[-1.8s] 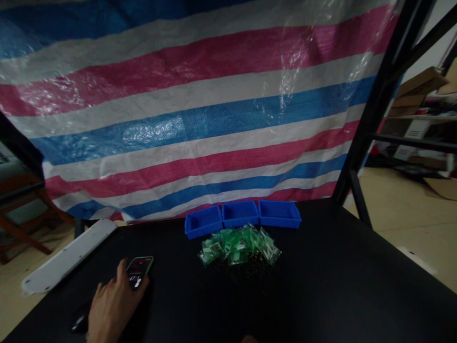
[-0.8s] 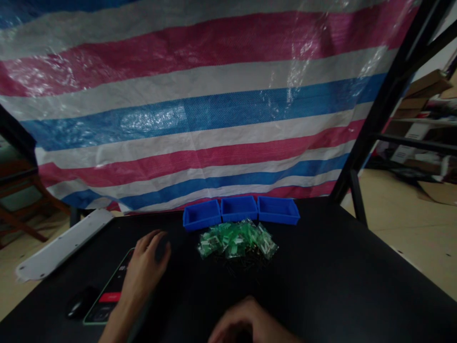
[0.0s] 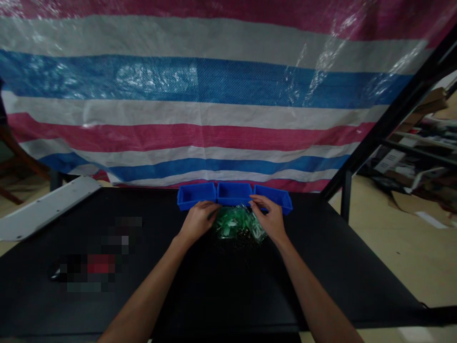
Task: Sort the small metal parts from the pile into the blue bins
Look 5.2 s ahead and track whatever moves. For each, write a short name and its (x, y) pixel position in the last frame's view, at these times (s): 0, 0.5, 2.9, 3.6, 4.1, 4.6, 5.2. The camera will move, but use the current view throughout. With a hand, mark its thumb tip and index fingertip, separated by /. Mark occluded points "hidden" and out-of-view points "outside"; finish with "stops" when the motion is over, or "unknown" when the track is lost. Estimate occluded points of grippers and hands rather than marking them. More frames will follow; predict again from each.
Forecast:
small green plastic packet: hidden (234, 209) (196, 198) (196, 198) (196, 198) (196, 198) hidden
small green plastic packet: hidden hidden (254, 228) (258, 222) (251, 208) (232, 210) (202, 194)
left hand: (217, 210)/(223, 207) (231, 215)/(228, 205) (223, 216)/(229, 213) (229, 221)/(233, 216) (231, 214)/(235, 206) (230, 211)/(227, 204) (203, 195)/(205, 192)
right hand: (251, 202)/(249, 196) (235, 215)/(236, 202) (260, 195)/(261, 183) (263, 231)/(261, 223) (254, 212)/(255, 204) (236, 217)/(236, 204) (244, 210)/(245, 205)

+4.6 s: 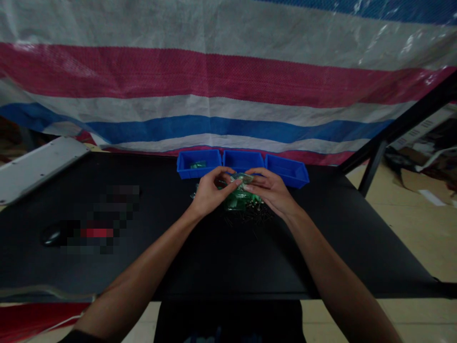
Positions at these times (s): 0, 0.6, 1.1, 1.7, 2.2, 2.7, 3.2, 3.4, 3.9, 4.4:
small green plastic packet: (243, 179) (205, 160) (199, 163) (199, 163) (199, 163) (199, 163) hidden hidden hidden hidden
small green plastic packet: hidden hidden hidden (256, 180) (258, 168) (246, 178) (205, 164) (202, 164) hidden hidden
left hand: (240, 181)/(236, 173) (206, 162)/(209, 158) (224, 176)/(230, 174) (231, 183)/(238, 180) (240, 183)/(242, 173) (241, 184)/(240, 178) (203, 166)/(209, 161) (205, 172)/(211, 165) (219, 176)/(224, 171) (224, 177)/(228, 172)
right hand: (247, 188)/(247, 173) (255, 180)/(257, 174) (256, 199)/(249, 187) (259, 180)/(253, 172) (261, 171)/(264, 166) (250, 183)/(253, 174) (253, 183)/(253, 171) (252, 187)/(248, 176) (257, 187)/(254, 175) (262, 181)/(254, 173)

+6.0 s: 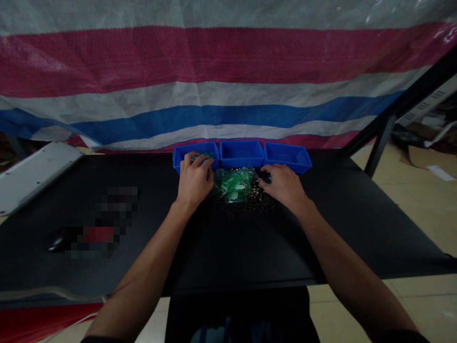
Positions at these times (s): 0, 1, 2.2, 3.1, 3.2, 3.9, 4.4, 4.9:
small green plastic packet: hidden (260, 175) (227, 159) (198, 157) (198, 157) (198, 157) hidden hidden
small green plastic packet: hidden hidden hidden (248, 174) (248, 174) (251, 165) (224, 159) (198, 157)
left hand: (209, 168)/(217, 160) (226, 168)/(230, 163) (219, 162)/(220, 160) (229, 183)/(236, 173) (230, 184)/(236, 174) (235, 177)/(238, 168) (219, 164)/(221, 160) (208, 165)/(208, 159)
right hand: (261, 177)/(260, 171) (255, 166)/(264, 166) (248, 168)/(249, 160) (260, 164)/(258, 162) (257, 167)/(255, 164) (258, 161)/(261, 153) (245, 174)/(244, 163) (239, 182)/(234, 169)

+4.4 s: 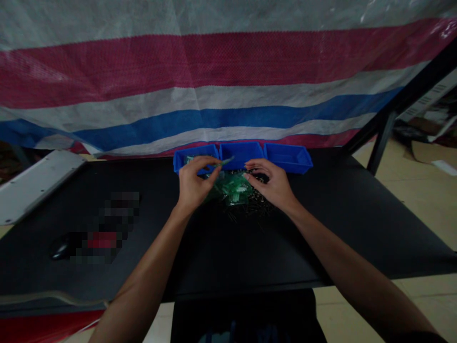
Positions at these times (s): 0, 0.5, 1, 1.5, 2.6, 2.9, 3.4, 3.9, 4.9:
small green plastic packet: (224, 162) (198, 160) (192, 160) (192, 160) hidden hidden hidden hidden hidden
small green plastic packet: hidden hidden (242, 176) (243, 176) (199, 162) (199, 160) (199, 160) hidden hidden
small green plastic packet: hidden hidden hidden hidden hidden (245, 179) (243, 170) (232, 165) hidden
left hand: (219, 167)/(221, 163) (208, 167)/(208, 162) (221, 172)/(225, 172) (233, 176)/(235, 167) (210, 168)/(209, 164) (213, 169)/(213, 164) (236, 175)/(235, 166) (224, 167)/(225, 165) (217, 167)/(223, 165)
right hand: (246, 175)/(244, 165) (240, 184)/(234, 171) (244, 178)/(243, 167) (247, 173)/(249, 165) (239, 187)/(231, 176) (244, 181)/(241, 169) (249, 170)/(257, 169) (243, 175)/(248, 163) (241, 183)/(235, 182)

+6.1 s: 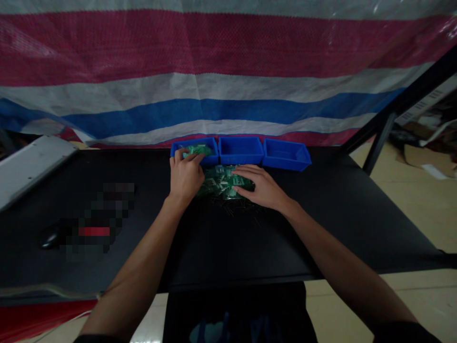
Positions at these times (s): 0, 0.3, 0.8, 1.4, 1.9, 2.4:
small green plastic packet: hidden hidden (237, 170) (231, 159) (196, 150) (199, 148)
left hand: (198, 164)/(207, 155) (205, 162)/(212, 155) (223, 165)/(228, 157) (222, 162)/(223, 157) (197, 163)/(208, 155) (212, 160)/(217, 156)
right hand: (234, 186)/(228, 173) (235, 185)/(229, 179) (247, 167)/(242, 165) (245, 165)/(244, 157) (234, 187)/(229, 177) (239, 176)/(233, 175)

